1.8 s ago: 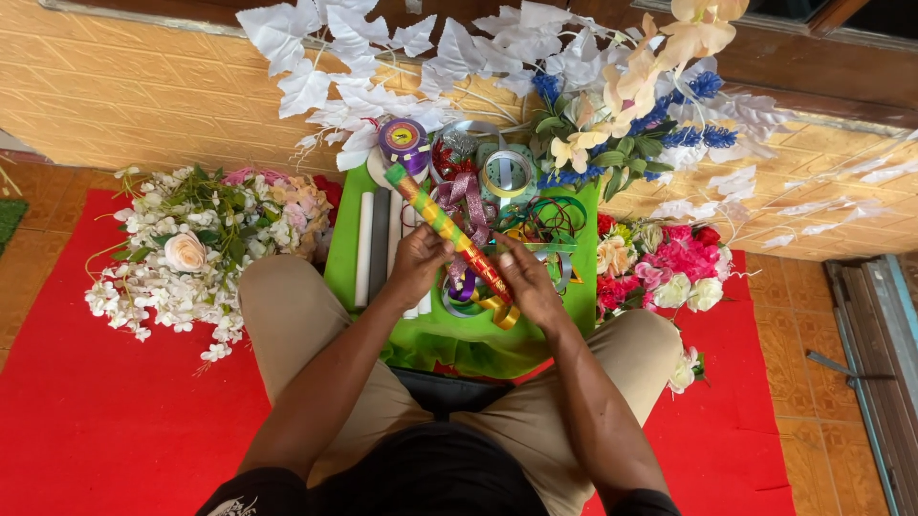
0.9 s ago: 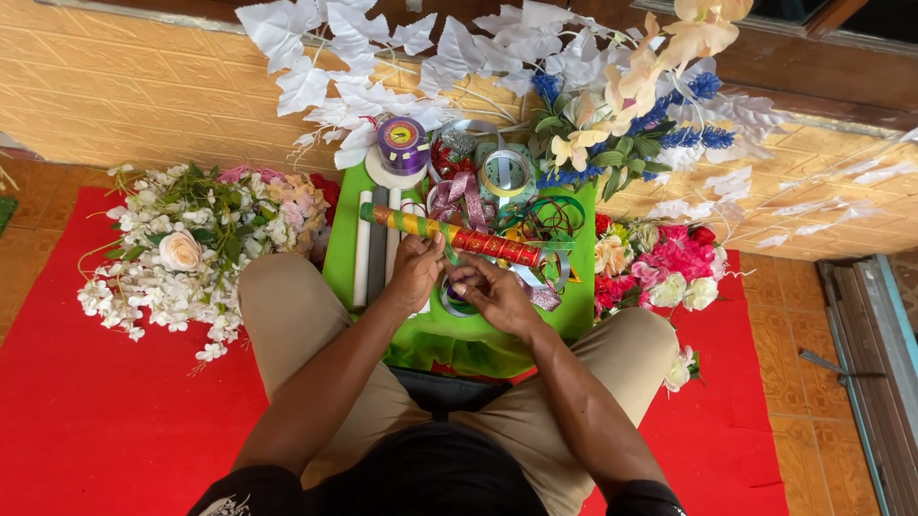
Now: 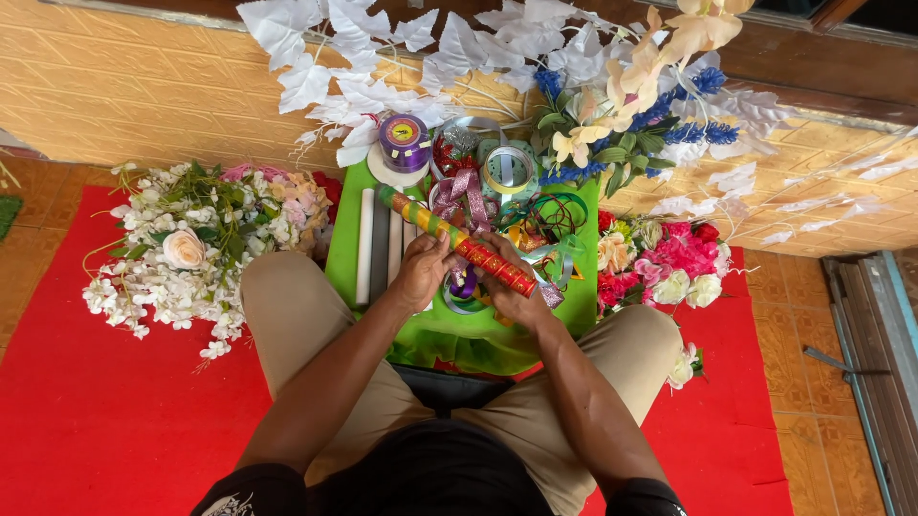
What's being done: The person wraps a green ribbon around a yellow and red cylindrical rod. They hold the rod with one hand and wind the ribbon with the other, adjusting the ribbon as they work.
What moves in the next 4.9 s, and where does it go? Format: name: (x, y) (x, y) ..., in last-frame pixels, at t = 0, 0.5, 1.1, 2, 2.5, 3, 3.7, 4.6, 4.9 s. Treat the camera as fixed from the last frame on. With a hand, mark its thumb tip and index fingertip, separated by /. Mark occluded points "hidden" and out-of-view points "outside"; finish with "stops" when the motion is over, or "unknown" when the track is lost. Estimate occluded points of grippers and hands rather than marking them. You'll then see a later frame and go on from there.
yellow and red cylindrical rod: (456, 239) (454, 244) (442, 234) (452, 225) (453, 222) (453, 213) (450, 226) (436, 215) (435, 215)
thin green ribbon: (462, 247) (485, 231) (466, 233) (470, 244) (468, 241) (470, 235) (467, 243) (460, 236) (458, 235)
right hand: (479, 270)/(484, 234) (503, 251)/(510, 211) (469, 278)/(472, 245) (480, 272)/(468, 252) (481, 272)/(471, 250) (483, 268)/(478, 245) (484, 270)/(466, 254) (480, 273)/(465, 263) (474, 275)/(465, 258)

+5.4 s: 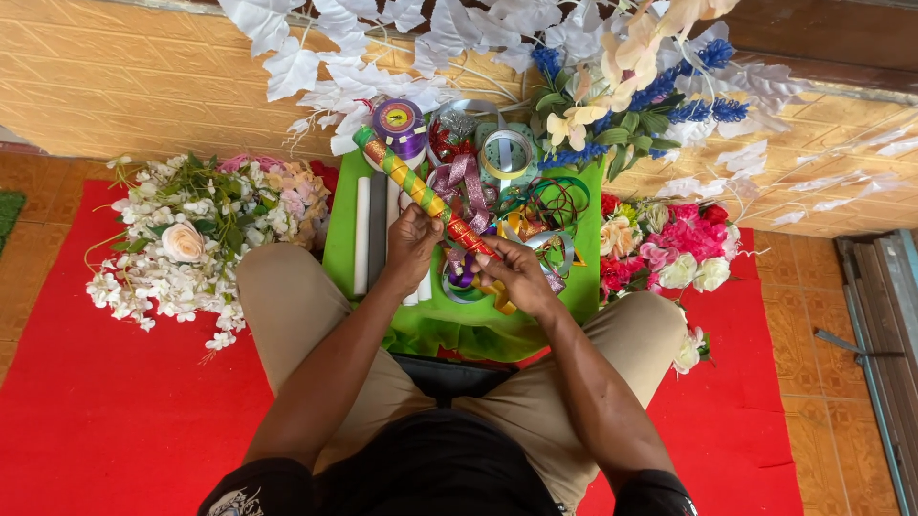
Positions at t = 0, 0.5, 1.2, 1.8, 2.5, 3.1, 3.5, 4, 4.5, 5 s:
yellow and red cylindrical rod: (429, 202) (429, 204) (422, 200) (435, 205) (365, 177) (329, 165) (415, 190) (436, 196) stops
thin green ribbon: (449, 222) (449, 227) (442, 234) (479, 232) (434, 224) (469, 210) (463, 221) (467, 224) (470, 225) (467, 233)
left hand: (439, 219)/(435, 216) (443, 220)/(441, 209) (420, 204)/(426, 197) (451, 215)/(444, 216) (391, 195)/(374, 195) (357, 180)/(346, 183) (438, 213)/(423, 207) (441, 219)/(438, 218) (458, 231)/(443, 212) (455, 226)/(447, 216)
right hand: (480, 259)/(471, 244) (484, 254)/(469, 249) (465, 273)/(454, 248) (490, 248)/(484, 213) (462, 278)/(449, 242) (560, 211)/(564, 178) (453, 268)/(469, 220) (461, 265)/(467, 232) (463, 264)/(463, 233) (464, 261)/(464, 226)

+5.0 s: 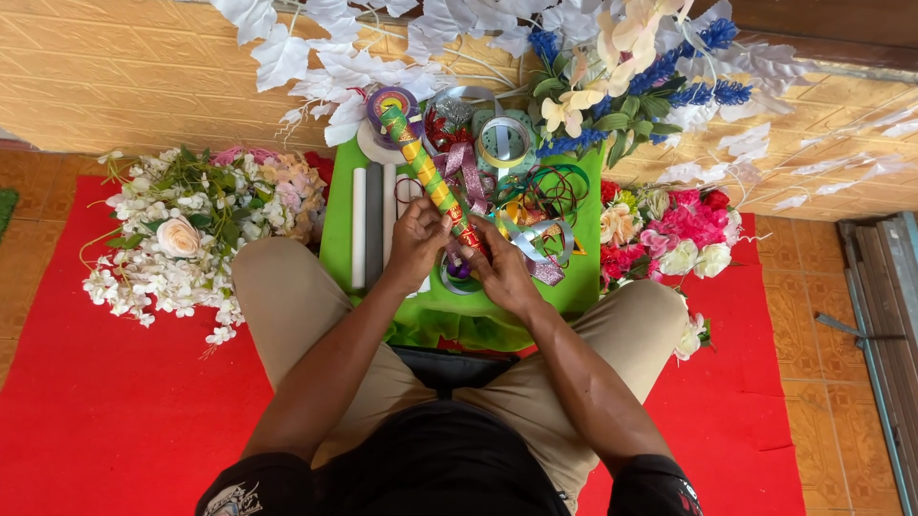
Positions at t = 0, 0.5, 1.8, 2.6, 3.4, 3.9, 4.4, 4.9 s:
left hand: (451, 216)/(444, 207) (459, 225)/(452, 219) (434, 203)/(435, 187) (430, 204)/(431, 186) (443, 211)/(438, 191) (439, 210)/(436, 192) (442, 210)/(438, 194) (433, 204)/(427, 183)

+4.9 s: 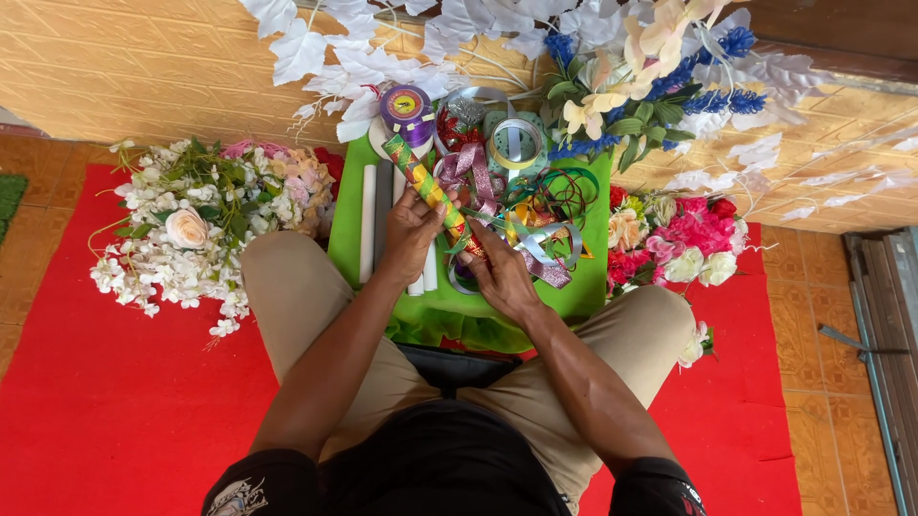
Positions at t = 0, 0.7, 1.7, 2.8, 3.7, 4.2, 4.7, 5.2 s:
left hand: (445, 204)/(438, 183) (435, 199)/(432, 177) (416, 190)/(424, 180) (411, 190)/(423, 173) (433, 199)/(432, 169) (433, 200)/(431, 197) (459, 217)/(443, 194) (449, 212)/(443, 193)

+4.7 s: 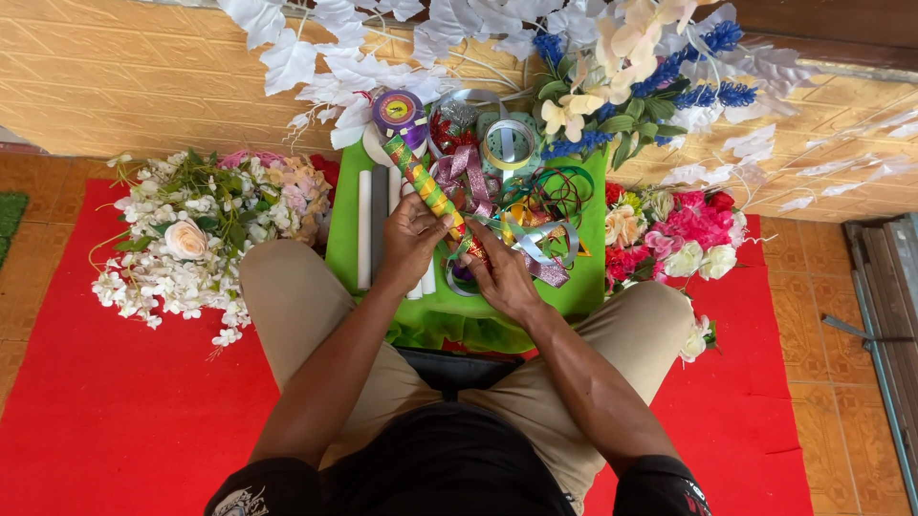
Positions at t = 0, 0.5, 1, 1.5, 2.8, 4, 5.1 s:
yellow and red cylindrical rod: (435, 199) (438, 198) (439, 198) (435, 200) (436, 199) (446, 197) (457, 208)
thin green ribbon: (465, 241) (465, 236) (465, 236) (464, 235) (455, 232) (461, 225) (468, 223)
left hand: (454, 219)/(437, 196) (443, 214)/(437, 195) (438, 212)/(435, 198) (440, 213)/(434, 198) (439, 213)/(433, 201) (458, 224)/(444, 196) (460, 226)/(458, 217)

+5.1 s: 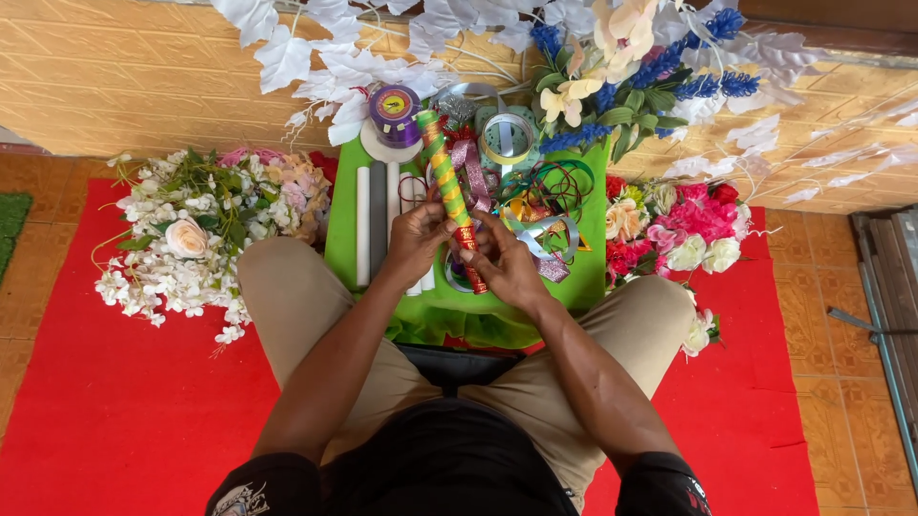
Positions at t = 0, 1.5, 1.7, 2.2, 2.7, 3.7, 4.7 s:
left hand: (458, 221)/(456, 212) (454, 219)/(454, 226) (457, 220)/(455, 226) (462, 223)/(458, 229) (460, 223)/(464, 215) (459, 228)/(462, 228) (463, 226)/(463, 230)
right hand: (463, 257)/(472, 215) (478, 243)/(484, 208) (478, 241)/(480, 209) (473, 250)/(476, 214) (475, 244)/(472, 214) (477, 246)/(483, 211) (482, 243)/(477, 215)

